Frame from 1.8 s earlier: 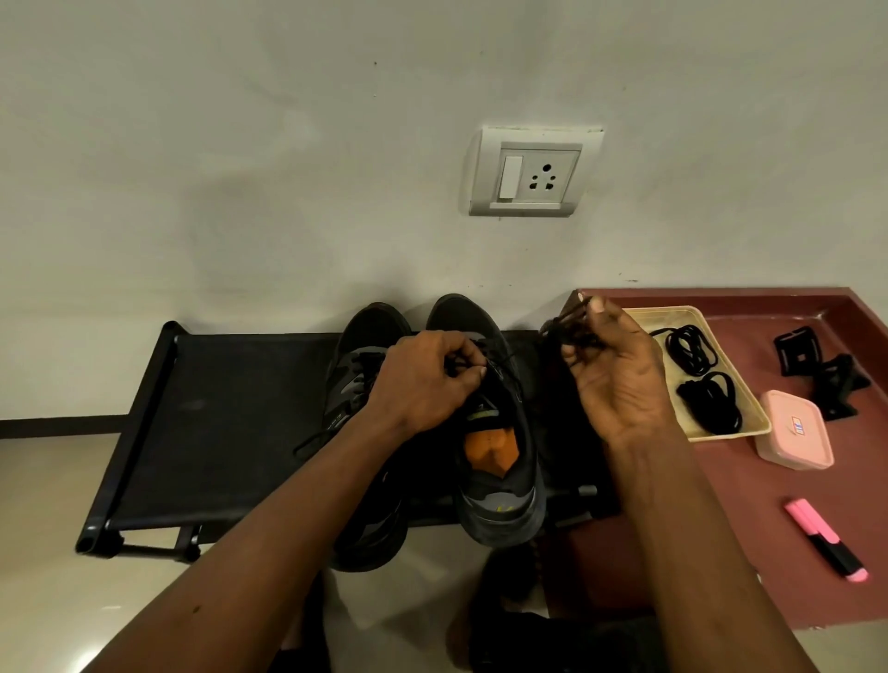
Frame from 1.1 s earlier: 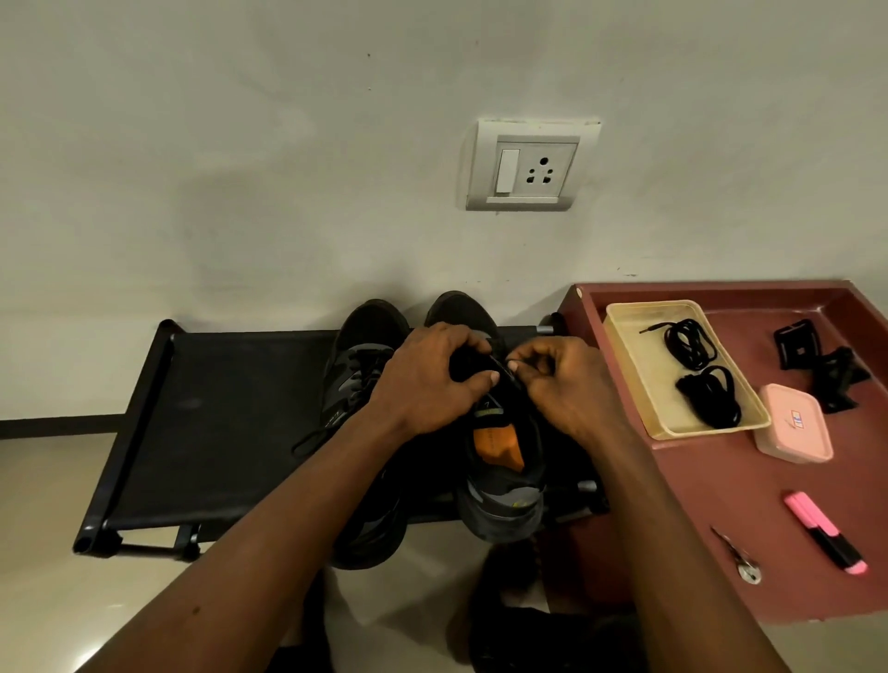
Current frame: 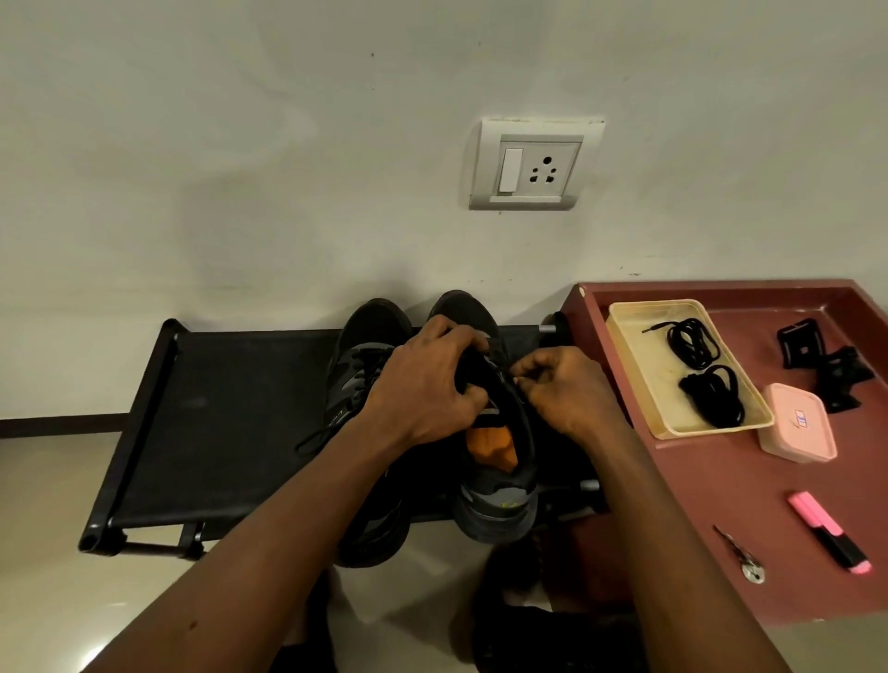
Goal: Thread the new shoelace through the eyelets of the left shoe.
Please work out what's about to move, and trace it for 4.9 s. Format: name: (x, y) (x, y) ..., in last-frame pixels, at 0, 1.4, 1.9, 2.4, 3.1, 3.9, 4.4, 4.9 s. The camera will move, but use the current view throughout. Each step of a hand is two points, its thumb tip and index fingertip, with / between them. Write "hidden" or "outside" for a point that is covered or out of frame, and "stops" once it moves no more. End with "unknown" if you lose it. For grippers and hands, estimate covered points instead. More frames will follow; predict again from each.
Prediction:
black shoelace: (511, 375) (499, 300) (481, 340) (493, 333) (480, 356) (469, 370) (462, 373) (461, 364)
left hand: (479, 388)/(484, 341) (417, 292)/(424, 304) (474, 330)/(481, 330) (439, 322)/(454, 320) (486, 363)/(449, 360) (466, 375)/(452, 373) (464, 377)/(452, 370) (453, 364)/(453, 364)
right hand: (514, 377)/(510, 378) (593, 304)/(581, 290) (489, 342)/(480, 303) (542, 338)/(528, 324) (489, 355)/(488, 351) (480, 372)/(475, 378) (474, 376)/(464, 378) (472, 370)/(462, 372)

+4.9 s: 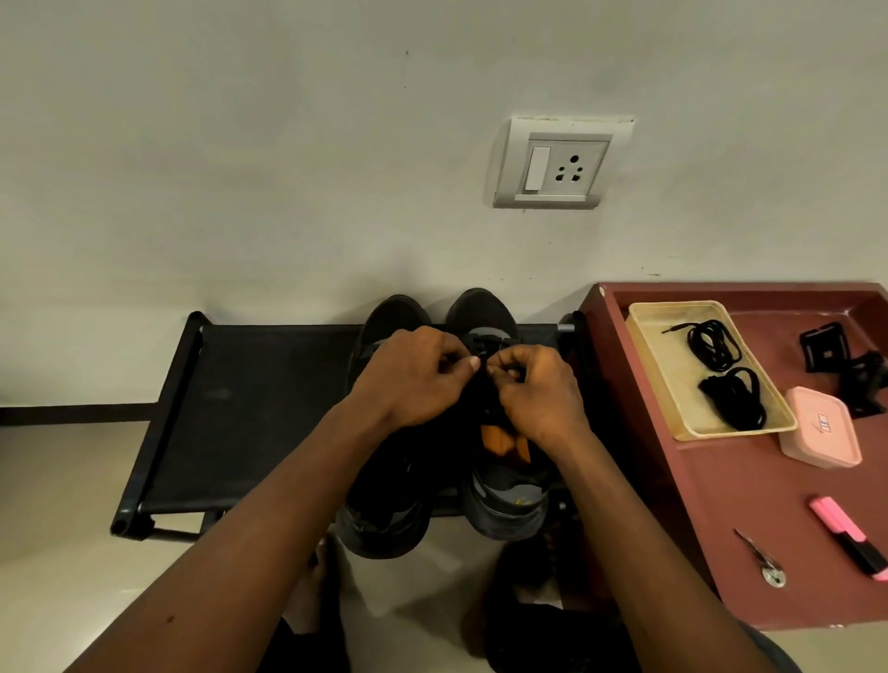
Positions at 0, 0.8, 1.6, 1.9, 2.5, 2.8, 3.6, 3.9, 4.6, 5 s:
black shoelace: (483, 361) (446, 324) (483, 359) (478, 351) (419, 327) (490, 353) (428, 305) (417, 301) (445, 339) (510, 340)
left hand: (476, 361)/(475, 361) (418, 296)/(412, 299) (473, 362)/(473, 353) (465, 337)/(467, 341) (386, 276)/(391, 285) (478, 365)/(486, 342) (386, 274)/(395, 279) (364, 269)/(373, 272) (410, 301)/(419, 305) (501, 336)/(509, 309)
right hand: (493, 367)/(483, 369) (497, 364)/(494, 358) (496, 366)/(495, 356) (496, 364)/(496, 349) (495, 361)/(500, 342) (496, 361)/(503, 340) (494, 364)/(501, 345) (495, 366)/(499, 345) (465, 359)/(458, 349) (514, 338)/(506, 325)

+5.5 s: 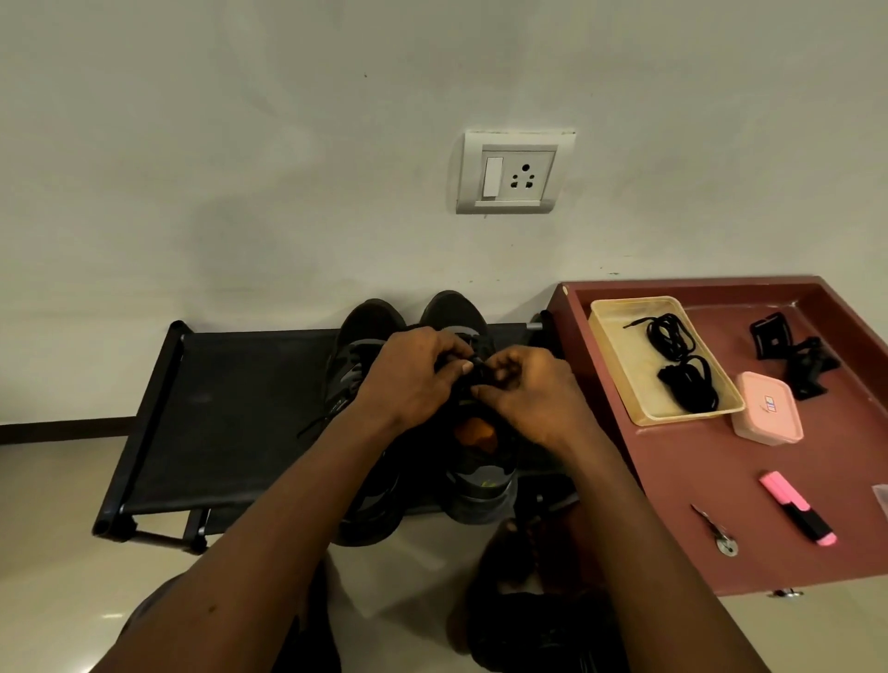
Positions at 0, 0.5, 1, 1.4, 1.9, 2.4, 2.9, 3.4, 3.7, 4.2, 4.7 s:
black shoelace: (476, 366) (496, 367) (496, 368) (495, 367) (519, 339) (534, 330) (497, 373) (534, 305) (559, 289) (500, 369) (513, 375)
left hand: (465, 359)/(471, 347) (484, 363)/(480, 370) (488, 358)/(483, 361) (487, 373)/(491, 352) (477, 386)/(483, 348) (478, 390)/(480, 347) (477, 393)/(472, 338) (482, 393)/(471, 332) (484, 393)/(472, 331) (482, 386)/(472, 329) (480, 388)/(459, 333)
right hand: (472, 384)/(481, 370) (509, 375)/(495, 378) (502, 365)/(493, 375) (501, 367)/(495, 368) (542, 314)/(539, 318) (582, 271)/(572, 260) (500, 370)/(498, 383) (562, 277)/(547, 287) (613, 233)/(594, 243) (502, 370)/(495, 372) (518, 363)/(511, 367)

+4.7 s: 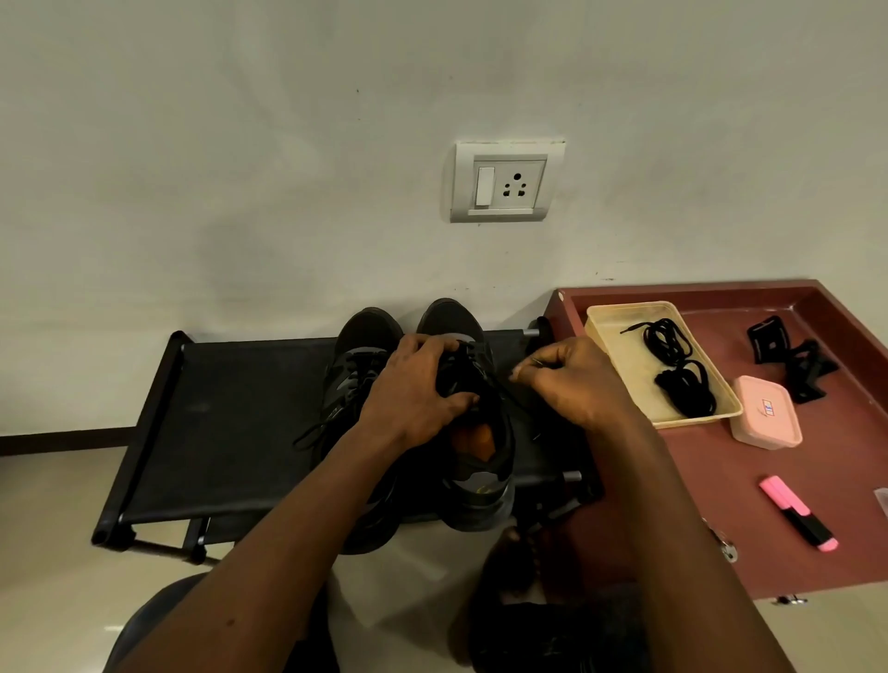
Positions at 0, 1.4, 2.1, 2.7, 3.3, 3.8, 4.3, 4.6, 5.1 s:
black shoelace: (508, 380) (483, 325) (458, 359) (452, 361) (457, 356) (458, 379) (451, 379) (449, 369) (450, 369)
left hand: (475, 394)/(455, 339) (481, 353)/(494, 354) (366, 347)/(376, 330) (434, 358)/(441, 349) (451, 359)/(446, 342) (448, 383)/(440, 392) (449, 385)/(439, 391) (441, 367)/(436, 382) (436, 362)/(435, 364)
right hand: (513, 368)/(505, 372) (498, 279)/(480, 272) (545, 344)/(548, 323) (466, 360)/(454, 336) (469, 359)/(464, 342) (468, 381)/(469, 375) (466, 378)/(457, 376) stops

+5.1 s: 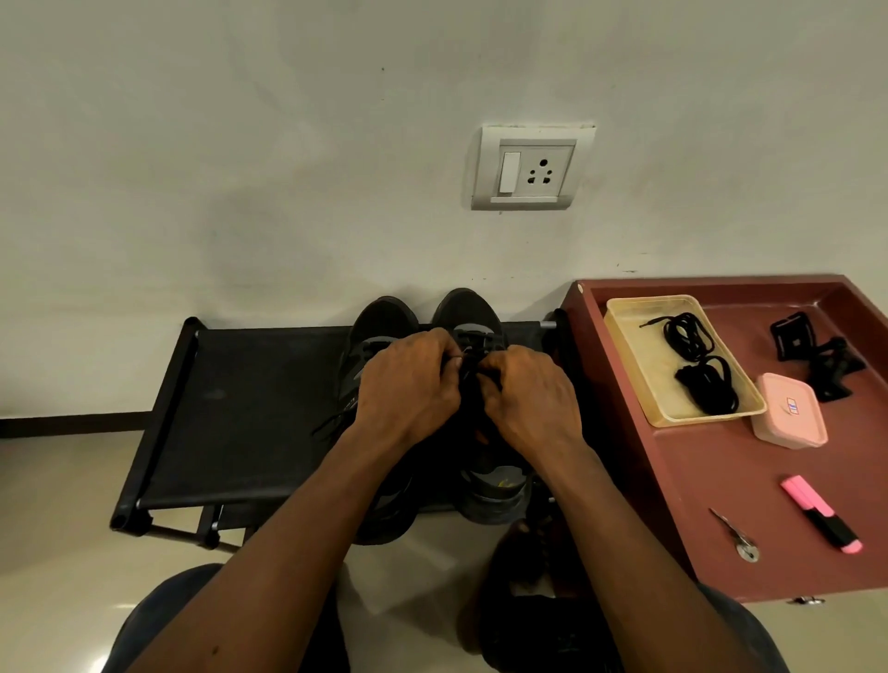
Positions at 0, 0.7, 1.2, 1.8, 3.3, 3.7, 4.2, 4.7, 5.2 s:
black shoelace: (469, 361) (397, 298) (417, 343) (463, 351) (428, 321) (435, 321) (498, 366) (508, 374) (511, 373)
left hand: (456, 354)/(454, 355) (358, 278)/(369, 282) (380, 285)/(388, 289) (448, 351)/(454, 332) (409, 298)/(411, 307) (415, 304)/(417, 307) (478, 349)/(482, 334) (497, 365)/(503, 356) (501, 373)/(507, 356)
right hand: (479, 369)/(478, 370) (480, 374)/(480, 358) (482, 381)/(487, 353) (498, 386)/(510, 347) (489, 369)/(499, 332) (490, 383)/(499, 354) (510, 376)/(507, 378) (507, 378)/(509, 379) (516, 379)/(513, 381)

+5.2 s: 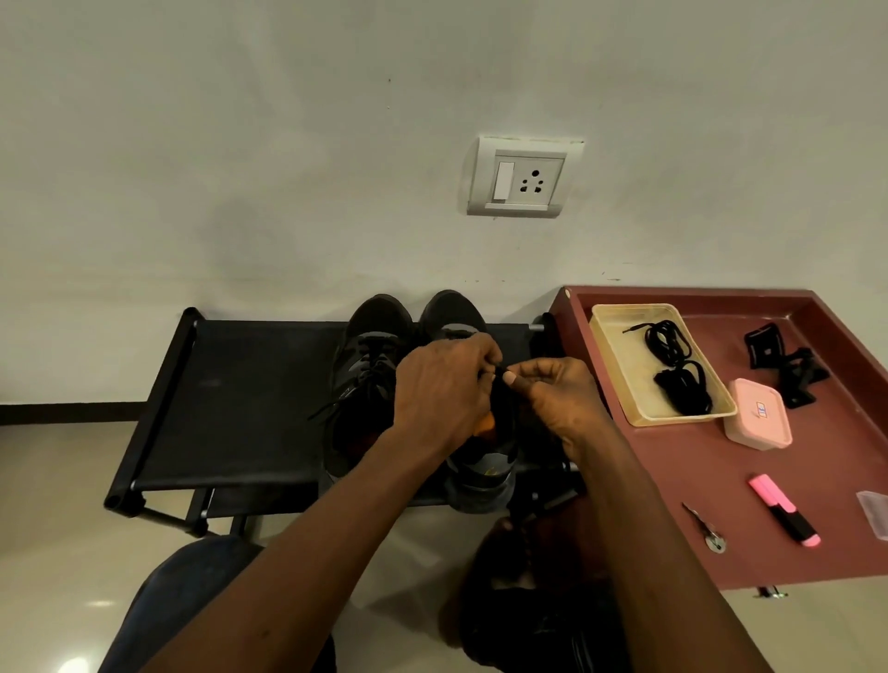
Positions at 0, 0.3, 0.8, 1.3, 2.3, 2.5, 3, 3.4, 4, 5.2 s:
black shoelace: (499, 369) (499, 371) (499, 373) (497, 372) (512, 364) (522, 353) (558, 307) (502, 361) (530, 328) (503, 382)
left hand: (490, 368)/(496, 352) (487, 368)/(490, 355) (490, 371)/(489, 364) (486, 370)/(490, 361) (478, 384)/(489, 346) (476, 384)/(488, 346) (479, 387)/(485, 349) (475, 394)/(478, 337) (476, 403)/(471, 330) (466, 391)/(457, 333)
right hand: (504, 376)/(501, 377) (507, 379)/(502, 380) (502, 378)/(502, 377) (504, 375)/(502, 377) (520, 355)/(510, 359) (538, 335)/(531, 341) (638, 246)/(616, 245) (510, 358)/(502, 338) (550, 304)/(550, 303) (515, 375)/(510, 388)

